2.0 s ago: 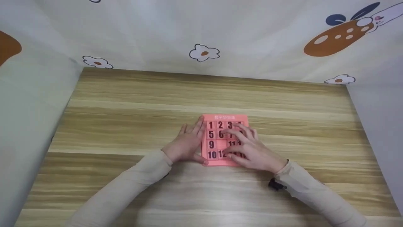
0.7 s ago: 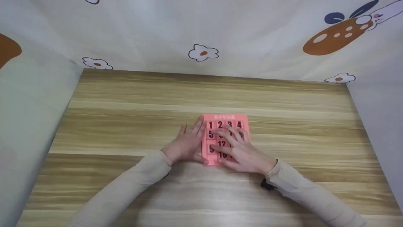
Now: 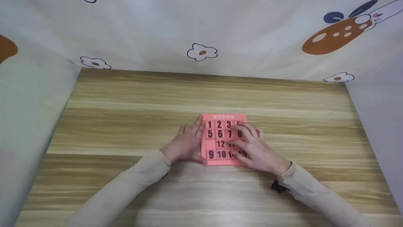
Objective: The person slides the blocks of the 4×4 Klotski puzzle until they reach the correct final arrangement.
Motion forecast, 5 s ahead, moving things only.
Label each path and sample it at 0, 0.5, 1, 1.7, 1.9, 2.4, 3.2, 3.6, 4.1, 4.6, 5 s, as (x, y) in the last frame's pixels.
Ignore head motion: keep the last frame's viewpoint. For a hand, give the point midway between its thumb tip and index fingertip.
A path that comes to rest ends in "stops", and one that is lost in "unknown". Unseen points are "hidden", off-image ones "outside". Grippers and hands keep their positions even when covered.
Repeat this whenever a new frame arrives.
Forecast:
pink number 12 tile: (221, 144) (216, 144) (211, 144) stops
right hand: (228, 151) (220, 154) (224, 158) (239, 158) (238, 159) (239, 161) (237, 161) (236, 163) (236, 162) (233, 161) (231, 158)

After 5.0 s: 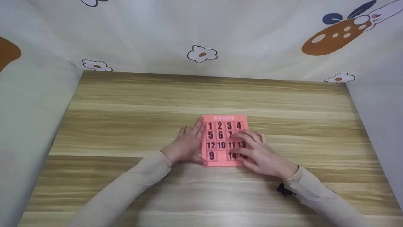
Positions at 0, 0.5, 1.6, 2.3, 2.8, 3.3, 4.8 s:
pink number 10 tile: (222, 146) (222, 146) (222, 146) (222, 146) (226, 146) (231, 145) (231, 146)
pink number 12 tile: (211, 146) (211, 146) (211, 146) (211, 146) (211, 146) (221, 145) (224, 156)
pink number 14 tile: (232, 156) (232, 156) (216, 155) stops
right hand: (232, 159) (234, 164) (232, 152) (224, 155) (222, 152) (219, 159) (229, 154)

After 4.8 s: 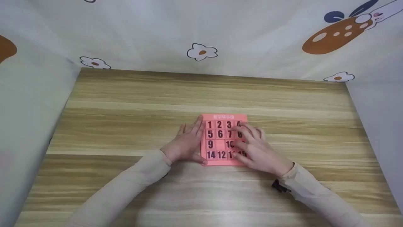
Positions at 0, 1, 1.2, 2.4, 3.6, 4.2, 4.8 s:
pink number 9 tile: (210, 145) (210, 145) (210, 145) (210, 145) (210, 145) (212, 154) (211, 155)
pink number 10 tile: (230, 144) (221, 145) (221, 145) (221, 145) (221, 145) (221, 145) (211, 145)
right hand: (229, 153) (243, 153) (246, 155) (242, 161) (221, 160) (212, 161) (216, 155)

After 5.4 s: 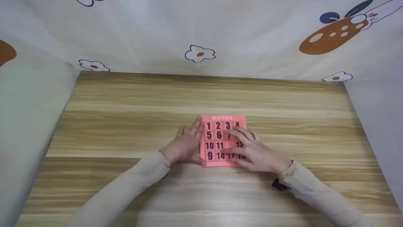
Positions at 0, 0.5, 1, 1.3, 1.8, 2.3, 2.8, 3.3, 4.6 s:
pink number 12 tile: (231, 156) (230, 145) (230, 145) (230, 145) (240, 145) (240, 145) (240, 145) (230, 146) (225, 145)
pink number 13 tile: (240, 145) (240, 145) (240, 145) (241, 155) (241, 151) stops
right hand: (225, 159) (239, 157) (238, 152) (241, 159) (236, 151) (228, 153) (240, 153) (234, 156) (226, 163)

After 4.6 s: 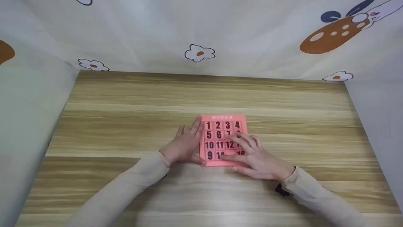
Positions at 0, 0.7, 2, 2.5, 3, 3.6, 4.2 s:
pink number 11 tile: (220, 145) (221, 156) stops
pink number 13 tile: (240, 145) (240, 145) (240, 145) (240, 145) (231, 146) stops
pink number 14 tile: (220, 156) (231, 155) (231, 155) (236, 155) (241, 155) stops
pink number 15 tile: (241, 155) (241, 155) (242, 155) (240, 145) stops
right hand: (226, 163) (225, 163) (242, 163) (237, 163) (233, 160) (231, 158) (231, 154)

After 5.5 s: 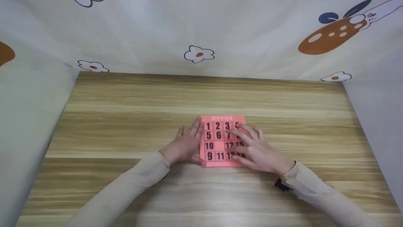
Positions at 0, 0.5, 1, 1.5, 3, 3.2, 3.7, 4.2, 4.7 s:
pink number 9 tile: (210, 156) (210, 156) (210, 156) (210, 156) (210, 156) (210, 156) (210, 156) (209, 146) (209, 146)
pink number 10 tile: (209, 146) (209, 146) (209, 146) (209, 146) (209, 146) (209, 146) (219, 146) stops
pink number 11 tile: (220, 156) (220, 156) (220, 156) (220, 156) (220, 147) (230, 146) stops
pink number 13 tile: (230, 156) (230, 156) (230, 156) (220, 156) (220, 156) (220, 156) (220, 156) (220, 156) (210, 156)
pink number 14 tile: (241, 156) (241, 156) (241, 156) (241, 155) (231, 156) stops
right hand: (227, 158) (226, 159) (232, 162) (240, 161) (222, 156) (226, 153) (218, 156) (217, 155) (216, 165)

